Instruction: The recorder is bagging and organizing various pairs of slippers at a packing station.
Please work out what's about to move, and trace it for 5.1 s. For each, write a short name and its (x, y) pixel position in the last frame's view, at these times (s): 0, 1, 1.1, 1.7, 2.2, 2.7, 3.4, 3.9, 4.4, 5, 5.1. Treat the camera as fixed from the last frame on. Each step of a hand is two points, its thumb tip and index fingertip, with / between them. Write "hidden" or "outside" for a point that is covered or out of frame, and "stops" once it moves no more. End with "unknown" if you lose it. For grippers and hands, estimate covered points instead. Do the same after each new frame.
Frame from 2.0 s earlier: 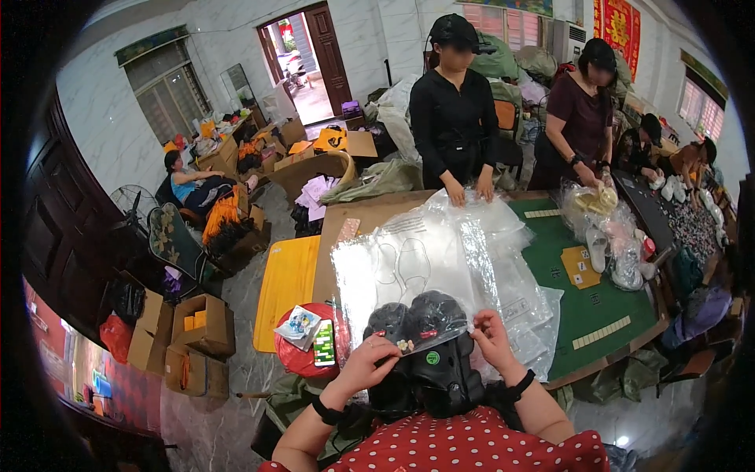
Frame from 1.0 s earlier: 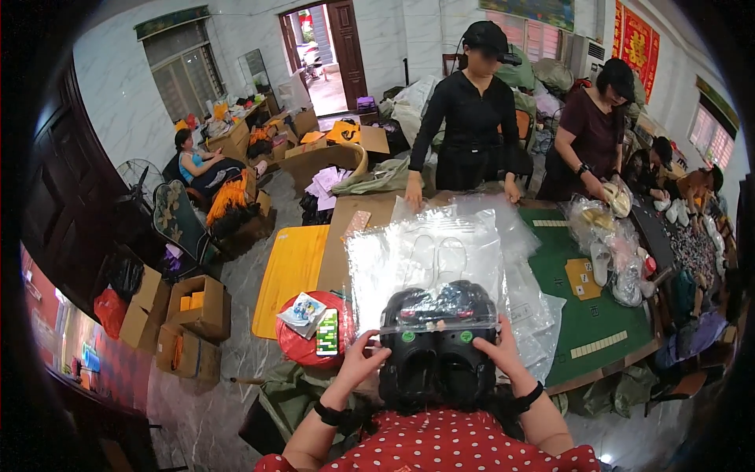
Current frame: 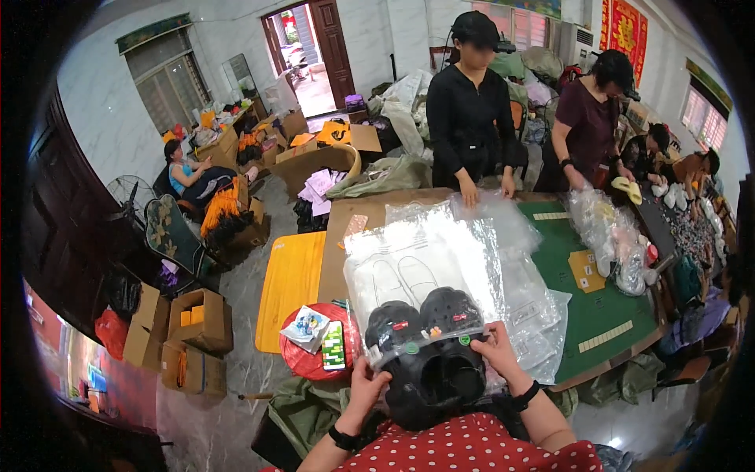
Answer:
pair of black clogs with charms: (427, 354) (428, 346) (430, 346) (435, 334) (423, 319) (419, 317) (418, 271) (410, 242) (416, 254) (407, 274) (406, 277)
clear plastic shoe bag: (413, 295) (419, 308) (420, 308) (425, 289) (407, 285) (408, 300) (430, 309) (427, 295) (427, 313) (416, 311) (417, 313)
left hand: (390, 372)/(377, 365) (390, 385)/(379, 374) (390, 384)/(380, 374) (376, 363)/(370, 338) (386, 363)/(376, 349) (401, 373)/(381, 357) (349, 306)/(354, 305) (329, 262)/(329, 253) (327, 268)/(327, 248) (350, 288)/(353, 281) (351, 291)/(356, 283)
right hand: (473, 341)/(483, 328) (489, 353)/(491, 342) (489, 351)/(491, 341) (506, 350)/(487, 310) (480, 343)/(489, 313) (479, 308)/(483, 291) (490, 229)/(489, 228) (512, 222)/(509, 195) (507, 233)/(509, 213) (479, 265)/(462, 248) (473, 284)/(461, 251)

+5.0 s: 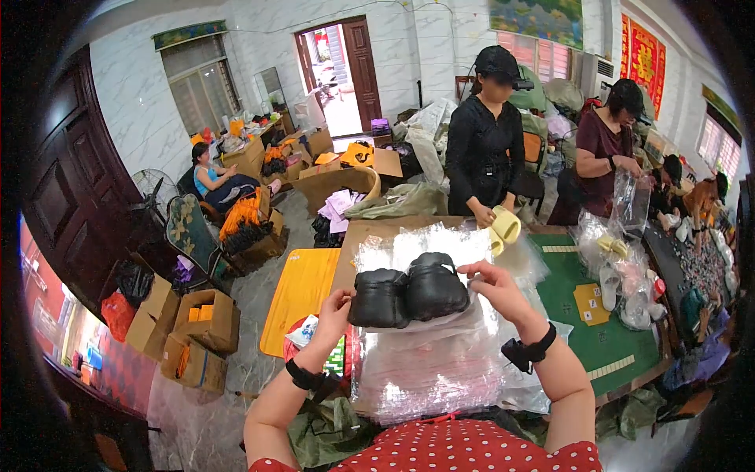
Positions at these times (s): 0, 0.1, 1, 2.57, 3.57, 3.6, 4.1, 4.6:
pair of black clogs with charms: (408, 293) (407, 295) (424, 279) (416, 309) (421, 312) stops
clear plastic shoe bag: (413, 327) (413, 329) (432, 315) (417, 303) (422, 315) stops
left hand: (354, 301)/(358, 295) (355, 304)/(361, 297) (344, 277)/(350, 260) (417, 379)/(383, 347) (374, 374)/(368, 359) (374, 376)/(369, 360) (374, 383)/(365, 357) (399, 382)/(379, 347)
right hand: (474, 288)/(460, 272) (466, 304)/(458, 274) (517, 258)/(518, 226) (454, 346)/(441, 327) (494, 364)/(501, 344) (494, 364)/(500, 346) (479, 348)/(489, 326) (411, 333)/(436, 322)

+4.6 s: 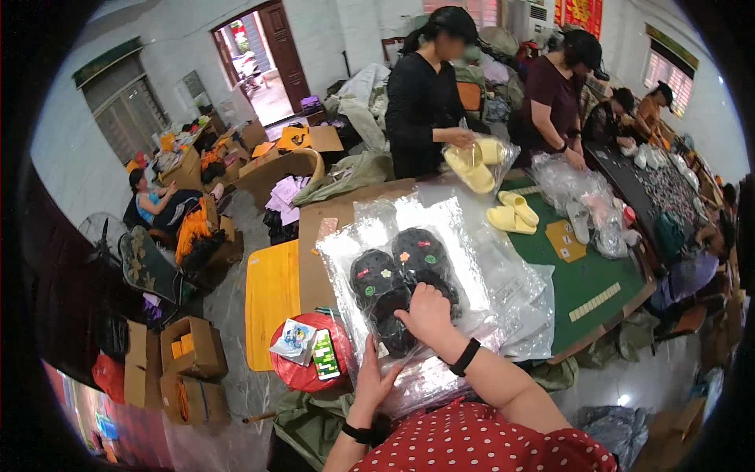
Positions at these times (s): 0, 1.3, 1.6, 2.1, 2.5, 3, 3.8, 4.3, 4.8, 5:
pair of black clogs with charms: (403, 287) (418, 293) (421, 291) (513, 321) (609, 347) (606, 376) (552, 396) (552, 387) hidden hidden
clear plastic shoe bag: (406, 289) (426, 298) (429, 298) (520, 335) (607, 355) (604, 379) (554, 400) (554, 388) hidden hidden
green woven sack: (525, 375) (525, 375) (525, 375) (525, 375) (525, 375) (519, 411) (500, 401) (508, 395) (540, 393) (546, 392)
left hand: (401, 366)/(370, 336) (374, 357)/(363, 338) (369, 349)/(370, 336) (402, 362)/(386, 344) (534, 406)/(532, 384) (512, 400)/(514, 391) (526, 436)/(526, 434) (543, 441)/(553, 426) (544, 441)/(569, 426) (551, 431)/(563, 410)
right hand: (398, 314)/(421, 296) (408, 352)/(417, 312) (423, 347)/(426, 326) (552, 349)/(559, 337) (632, 383)/(636, 381) (627, 406)/(630, 401) (554, 401)/(558, 398) (518, 399)/(523, 394) (557, 399)/(570, 391) (561, 409)/(562, 406)

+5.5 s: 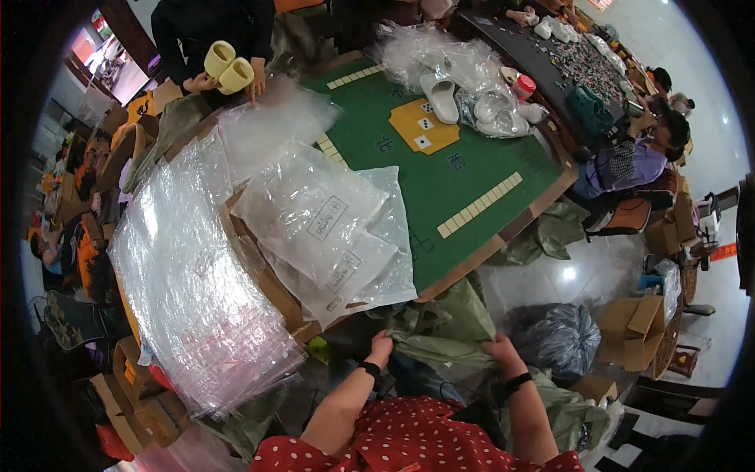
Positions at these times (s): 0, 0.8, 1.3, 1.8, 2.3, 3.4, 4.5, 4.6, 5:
green woven sack: (442, 333) (457, 323) (414, 311) stops
small pile of frosted printed bags: (327, 232) (327, 232) (327, 232) (330, 226) (345, 233) (325, 234) stops
pair of pink slippers: outside outside outside outside outside outside (336, 127) (330, 129) (341, 121)
left hand: (390, 339)/(391, 330) (401, 351)/(401, 358) (324, 384)/(309, 350) (252, 365)/(212, 340) (256, 358)/(214, 332) (198, 368)/(172, 349) (230, 359)/(202, 336) stops
right hand: (484, 339)/(484, 334) (507, 299)/(518, 287) (415, 244)/(428, 236) (374, 215)/(383, 216) (395, 272)/(394, 279) (270, 291)/(276, 259) (356, 153)/(363, 133) (354, 157)/(362, 138) (355, 141)/(369, 128)

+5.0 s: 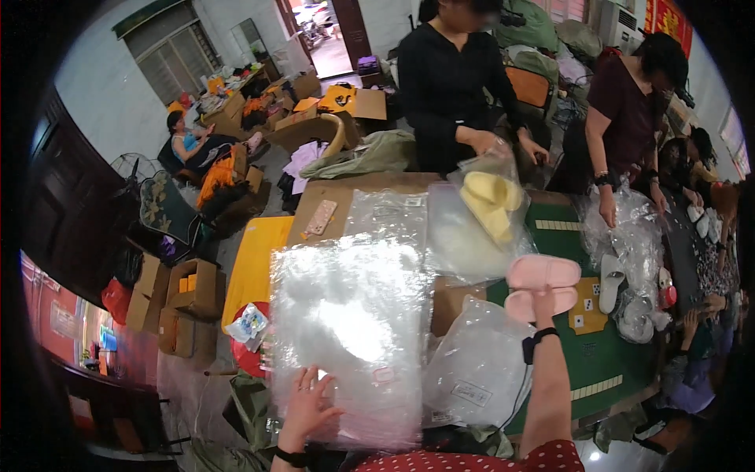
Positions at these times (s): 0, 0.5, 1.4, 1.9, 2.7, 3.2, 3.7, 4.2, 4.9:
stack of large shiny clear bags: (350, 336) (341, 347) stops
pair of pink slippers: (541, 287) (423, 339) (367, 368) (461, 415) outside outside outside outside outside
left hand: (343, 412)/(329, 379) (354, 406)/(348, 373) (360, 401)/(348, 368) (360, 408)/(343, 364) (331, 405)/(332, 391) stops
right hand: (531, 290)/(545, 283) (451, 363)/(450, 331) (401, 347)/(414, 346) (481, 414)/(484, 413) (430, 445)/(438, 437) (398, 448)/(408, 442) (399, 447)/(410, 438) stops

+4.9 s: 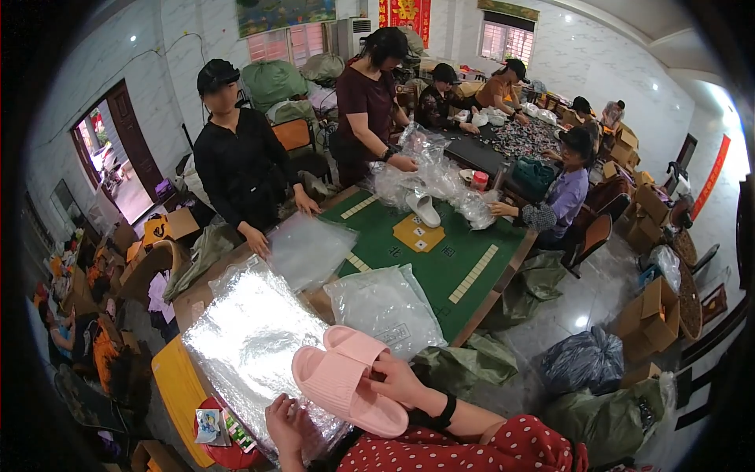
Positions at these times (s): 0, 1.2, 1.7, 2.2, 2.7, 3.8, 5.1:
pair of pink slippers: (349, 379) (346, 381) (353, 366) (382, 346) (398, 340) (496, 290) (463, 306)
left hand: (301, 414)/(293, 403) (321, 419)/(297, 398) (321, 420)/(299, 400) (320, 421)/(297, 402) (319, 422)/(297, 402) (319, 420)/(295, 399) (317, 426)/(295, 405)
right hand: (369, 383)/(365, 369) (368, 384)/(366, 372) (375, 371)/(375, 361) (399, 352)/(407, 346) (411, 343)/(418, 337) (504, 288)/(497, 283) (469, 309)/(471, 308)

